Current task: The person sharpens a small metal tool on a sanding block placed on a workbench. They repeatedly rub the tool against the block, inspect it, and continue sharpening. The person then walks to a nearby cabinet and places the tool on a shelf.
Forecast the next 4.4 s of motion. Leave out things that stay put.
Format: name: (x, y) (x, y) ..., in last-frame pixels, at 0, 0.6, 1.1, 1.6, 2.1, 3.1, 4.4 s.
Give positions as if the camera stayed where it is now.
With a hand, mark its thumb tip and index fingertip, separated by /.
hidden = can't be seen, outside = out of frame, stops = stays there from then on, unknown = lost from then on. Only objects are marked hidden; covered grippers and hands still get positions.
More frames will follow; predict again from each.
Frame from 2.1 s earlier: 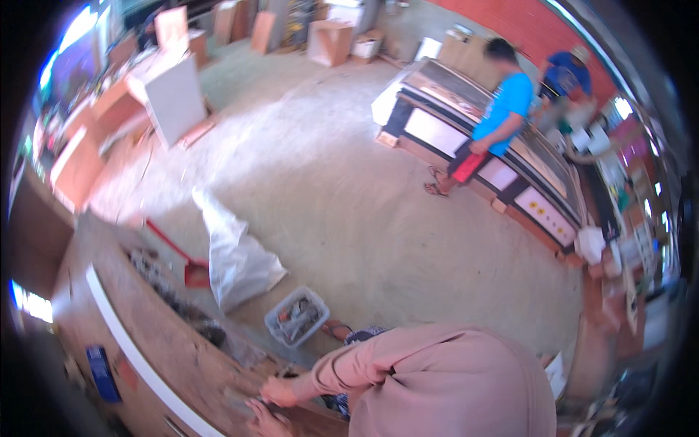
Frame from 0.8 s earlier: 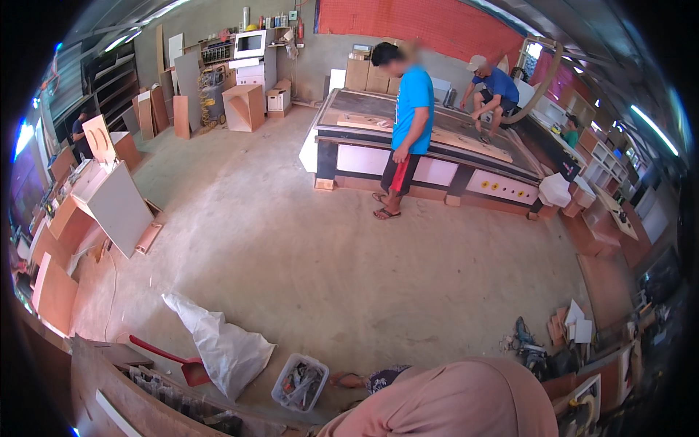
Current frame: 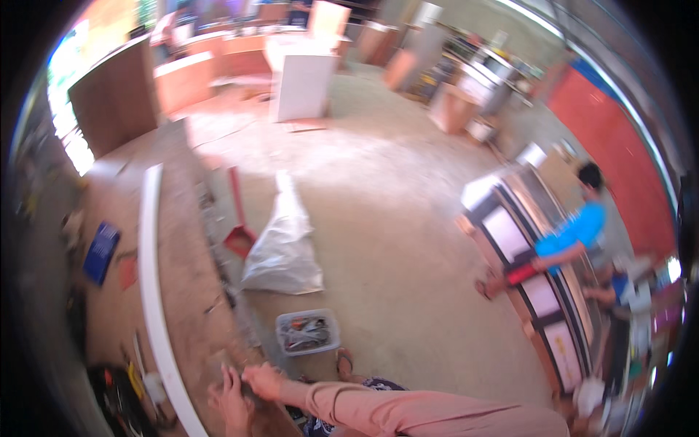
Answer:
small flat metal chisel: (242, 379) (252, 377) (236, 332) (316, 380) (331, 396) (327, 410) (345, 379)
left hand: (247, 403)/(234, 375) (257, 397)/(240, 370) (217, 353)/(203, 325) (308, 394)/(301, 385) (334, 417)/(327, 417) (336, 435)/(321, 432) (315, 380)/(322, 382)
right hand: (247, 384)/(250, 384) (248, 373)/(255, 373) (238, 332)/(238, 333) (312, 381)/(305, 379) (323, 386)/(315, 388) (325, 398)/(314, 401) (349, 385)/(345, 377)

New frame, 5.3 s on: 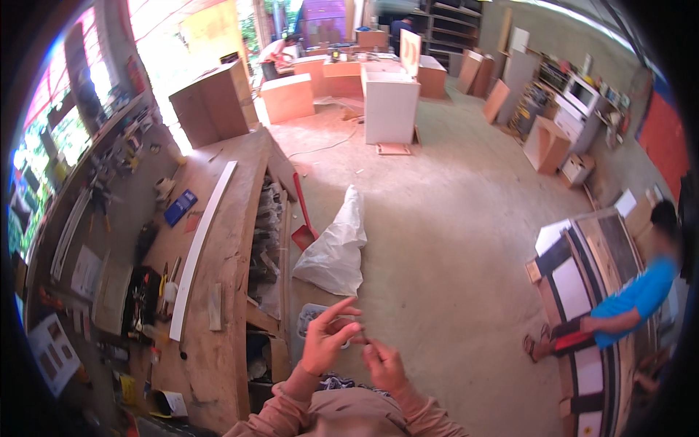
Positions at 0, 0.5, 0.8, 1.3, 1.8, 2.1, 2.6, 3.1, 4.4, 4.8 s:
small flat metal chisel: (366, 341) (270, 322) (252, 328) (232, 306) (237, 306) (235, 298) (237, 315) (229, 269) (428, 405) (433, 401)
left hand: (358, 325)/(358, 307) (262, 312)/(253, 300) (220, 315)/(210, 314) (229, 320)/(218, 303) (233, 320)/(225, 302) (230, 311)/(224, 293) (231, 327)/(227, 311) (201, 270)/(196, 260) (421, 424)/(421, 417) (424, 422)/(423, 412)
right hand: (366, 345)/(356, 342) (274, 327)/(265, 327) (249, 322)/(248, 322) (237, 307)/(242, 308) (240, 308)/(245, 310) (236, 299)/(241, 300) (240, 314)/(244, 317) (228, 275)/(228, 274) (425, 392)/(426, 391) (429, 392)/(431, 390)

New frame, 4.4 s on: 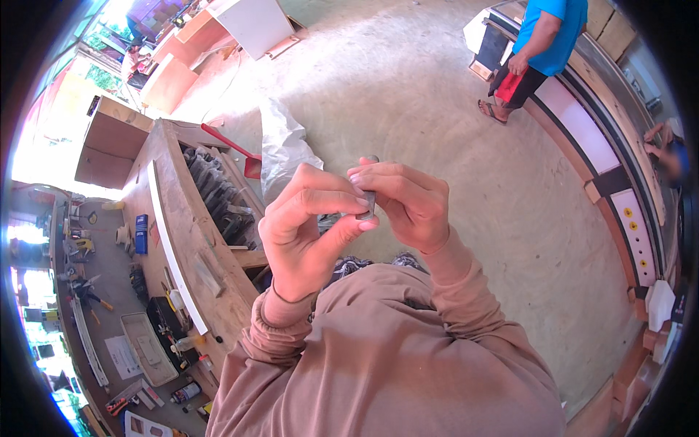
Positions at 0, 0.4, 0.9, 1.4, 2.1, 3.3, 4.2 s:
small flat metal chisel: (370, 191) (380, 187) (376, 192) (292, 229) (235, 272) (216, 269) (224, 275)
left hand: (373, 220)/(357, 207) (382, 218)/(366, 203) (356, 194)/(353, 202) (268, 227)/(267, 218) (214, 275)/(220, 271) (217, 283)/(207, 277) (223, 285)/(209, 272)
right hand: (368, 185)/(359, 178) (380, 185)/(372, 177) (378, 188)/(372, 181) (302, 237)/(294, 220) (245, 274)/(237, 267) (228, 267)/(216, 270) (228, 276)/(222, 277)

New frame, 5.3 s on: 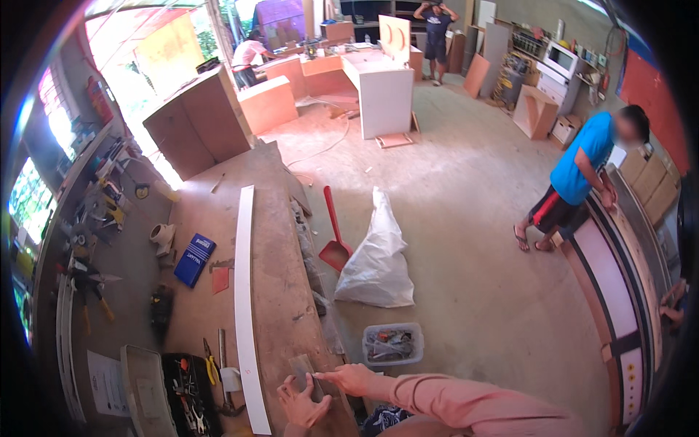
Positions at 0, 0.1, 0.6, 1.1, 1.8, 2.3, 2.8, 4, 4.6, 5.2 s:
small flat metal chisel: (324, 377) (318, 367) (327, 375) (319, 360) (322, 362) (314, 344) (353, 387) (350, 392) (359, 404) (359, 403)
left hand: (327, 397)/(307, 375) (326, 394)/(304, 372) (327, 391)/(308, 371) (326, 390)/(308, 368) (327, 387)/(306, 367) (285, 358)/(257, 345) (328, 394)/(332, 389) (343, 404)/(337, 395) (362, 418)/(354, 409) (352, 414)/(345, 407)
right hand: (329, 377)/(311, 371) (329, 374)/(310, 368) (331, 375)/(312, 369) (331, 371)/(314, 365) (332, 372)/(315, 366) (323, 352)/(307, 338) (357, 392)/(352, 386) (353, 394)/(347, 386) (357, 402)/(350, 397) (365, 402)/(359, 398)

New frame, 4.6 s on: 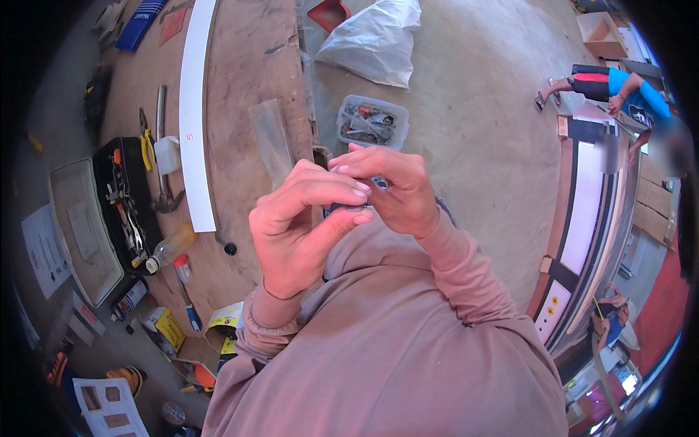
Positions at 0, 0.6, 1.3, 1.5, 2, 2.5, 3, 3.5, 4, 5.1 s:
small flat metal chisel: (362, 187) (353, 186) (380, 195) (377, 193) (356, 195) (352, 193) (340, 195) (382, 228) (322, 149) (315, 142)
left hand: (367, 217)/(359, 197) (342, 205)/(334, 189) (369, 207)/(374, 183) (369, 208)/(373, 180) (351, 177)/(341, 146) (350, 179)/(337, 142) (338, 188)/(320, 150) (329, 187)/(332, 176) (249, 169)/(247, 163) (309, 168)/(283, 145)
right hand: (350, 183)/(342, 171) (356, 185)/(352, 176) (361, 181)/(368, 175) (364, 183)/(371, 178) (349, 201)/(353, 196) (353, 206)/(342, 206) (347, 202)/(331, 210) (379, 216)/(351, 230) (323, 146)/(313, 135) (311, 142)/(303, 135)

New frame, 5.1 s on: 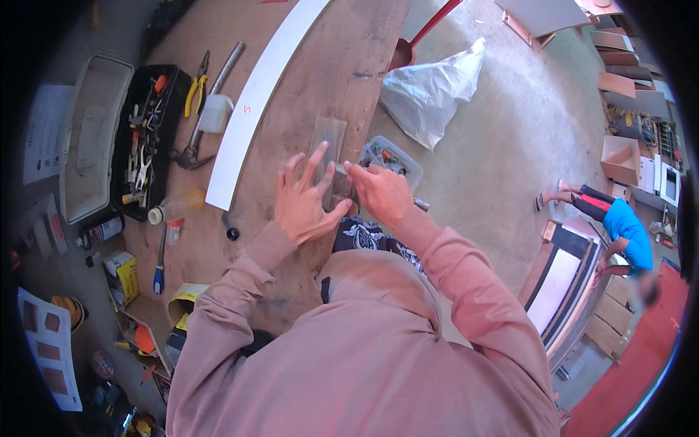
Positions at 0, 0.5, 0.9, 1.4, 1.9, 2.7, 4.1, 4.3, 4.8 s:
small flat metal chisel: (358, 176) (353, 174) (349, 185) (350, 158) (494, 250) (503, 425) outside outside outside
left hand: (345, 196)/(329, 164) (340, 194)/(329, 161) (339, 202)/(327, 169) (338, 182)/(326, 151) (457, 199)/(451, 163) (500, 428)/(506, 427) outside outside outside
right hand: (354, 174)/(349, 163) (351, 174)/(347, 166) (350, 181)/(342, 173) (349, 160)/(346, 155) (501, 238)/(488, 222) (501, 421)/(506, 420) outside outside outside

